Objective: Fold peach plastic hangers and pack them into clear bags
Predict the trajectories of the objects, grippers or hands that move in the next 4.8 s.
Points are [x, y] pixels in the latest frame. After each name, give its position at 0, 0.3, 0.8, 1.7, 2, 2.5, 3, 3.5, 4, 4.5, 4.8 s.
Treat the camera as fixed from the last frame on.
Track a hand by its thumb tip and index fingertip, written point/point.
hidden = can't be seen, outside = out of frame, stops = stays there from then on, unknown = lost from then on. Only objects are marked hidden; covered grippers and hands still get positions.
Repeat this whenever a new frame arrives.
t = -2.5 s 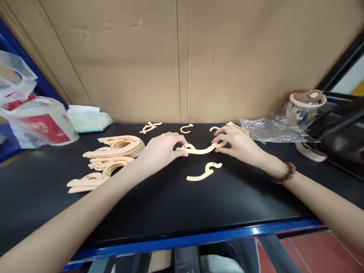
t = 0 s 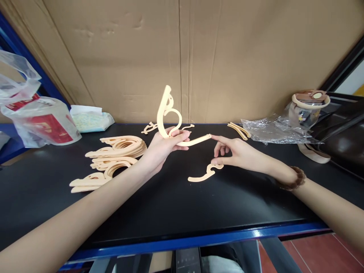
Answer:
peach folding hanger: [169, 135] [163, 130] [166, 131] [156, 143] [150, 136] [151, 135] [156, 138] [158, 142] [159, 144] [161, 146] [161, 147]
peach curved hanger end clip: [207, 174] [204, 171] [204, 153] [223, 141] [218, 136] [224, 150] [233, 144] [224, 142] [215, 141] [211, 141] [212, 141]
left hand: [192, 133]/[181, 140] [187, 127]/[177, 131] [191, 127]/[180, 133] [208, 146]/[208, 146] [204, 139]/[204, 140] [201, 138]/[208, 140] [198, 144]/[209, 143] [198, 141]/[208, 143] [197, 141]/[211, 150] [199, 142]/[208, 150] [199, 143]/[207, 150]
right hand: [211, 163]/[206, 136] [213, 169]/[211, 169] [214, 148]/[210, 154] [214, 152]/[211, 144] [224, 133]/[220, 137] [218, 139]/[215, 142] [219, 138]/[207, 145] [220, 137]/[221, 147] [215, 147]/[212, 145] [211, 147]/[214, 146] [212, 146]/[216, 146]

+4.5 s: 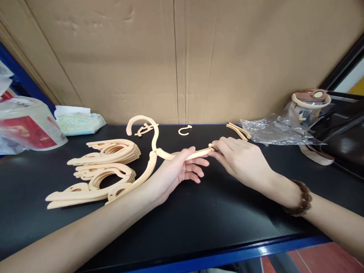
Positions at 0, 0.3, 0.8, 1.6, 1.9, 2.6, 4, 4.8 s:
left hand: [197, 147]/[208, 156] [197, 148]/[207, 155] [198, 151]/[201, 162] [194, 149]/[196, 165] [193, 150]/[200, 161] [196, 148]/[203, 160] [195, 146]/[205, 155] [197, 150]/[198, 162]
right hand: [211, 152]/[214, 150] [211, 150]/[216, 150] [209, 156]/[219, 159] [209, 154]/[217, 148] [209, 156]/[217, 160] [207, 160]/[216, 153] [214, 150]/[218, 154] [208, 156]/[219, 159]

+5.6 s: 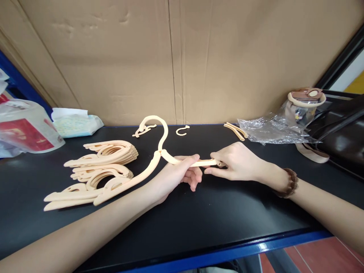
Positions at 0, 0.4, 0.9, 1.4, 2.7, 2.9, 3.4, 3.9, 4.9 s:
peach folding hanger: [160, 151] [152, 156] [157, 161] [196, 150] [197, 141] [203, 142] [215, 158] [198, 147] [199, 147]
peach curved hanger end clip: [221, 163] [229, 144] [229, 127] [246, 113] [237, 114] [227, 137] [230, 127] [189, 136] hidden
left hand: [201, 154]/[203, 173] [198, 148]/[207, 160] [200, 144]/[208, 170] [196, 146]/[194, 145] [183, 149]/[195, 140] [186, 148]/[198, 140] [201, 158]/[208, 151] [205, 154]/[209, 155] [195, 164]/[200, 129]
right hand: [206, 171]/[224, 169] [248, 126]/[241, 137] [209, 146]/[201, 154] [232, 138]/[233, 141] [238, 133]/[227, 114] [238, 138]/[226, 139] [234, 126]/[230, 131] [214, 162]/[205, 152] [216, 148]/[206, 136]

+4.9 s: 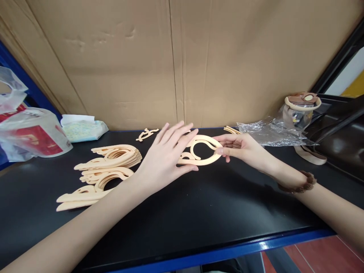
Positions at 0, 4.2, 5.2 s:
peach folding hanger: [200, 150] [99, 184] [99, 184]

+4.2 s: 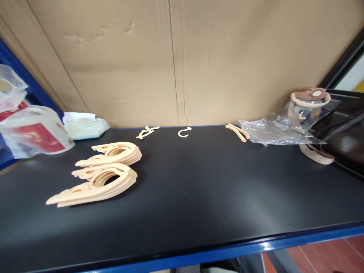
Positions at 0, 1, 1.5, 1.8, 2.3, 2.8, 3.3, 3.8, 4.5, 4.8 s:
peach hanger hook: [184, 132] [184, 132] [184, 132] [184, 132] [202, 148] [205, 167] [204, 171] [196, 170] [214, 130] [219, 126]
peach hanger arm: [236, 133] [236, 133] [229, 127] [223, 129] [210, 142] [208, 156] [198, 150] [211, 157] stops
peach hanger arm: [239, 130] [239, 130] [231, 125] [225, 128] [207, 137] [205, 149] [200, 148] [202, 150] stops
bunch of small peach hanger clips: [147, 132] [147, 132] [157, 131] [163, 131] [192, 140] [192, 152] [192, 159] [189, 158] [192, 159] [188, 157]

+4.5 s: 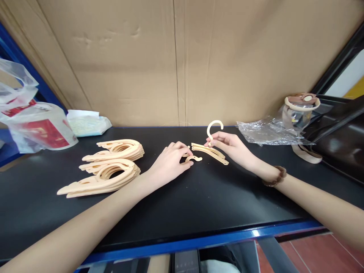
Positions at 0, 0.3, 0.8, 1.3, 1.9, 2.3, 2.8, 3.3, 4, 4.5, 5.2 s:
peach hanger hook: [214, 130] [218, 126] [206, 139] [210, 134] [216, 136] [214, 137] [206, 144] [208, 144] [202, 149] [201, 151] [207, 135]
peach hanger arm: [210, 155] [210, 155] [204, 153] [207, 160] [190, 154] [180, 160] [180, 162] [178, 161] [175, 160] [175, 158] [168, 153]
bunch of small peach hanger clips: [192, 157] [189, 155] [189, 155] [181, 151] stops
left hand: [191, 162]/[192, 160] [182, 156]/[191, 151] [189, 159]/[194, 152] [193, 144]/[193, 134] [195, 158]/[195, 160] [200, 162]/[188, 172] [207, 171]/[189, 177] [209, 168]/[187, 172] [202, 165]/[188, 173] [203, 166]/[189, 171] [201, 153]/[188, 153]
right hand: [211, 140]/[207, 143] [218, 136]/[220, 144] [210, 156]/[217, 152] [205, 153]/[219, 151] [211, 143]/[204, 146] [210, 141]/[209, 152] [211, 142]/[202, 159] [207, 149]/[206, 148] [203, 155]/[201, 155] [202, 158]/[201, 157] [208, 143]/[208, 144]

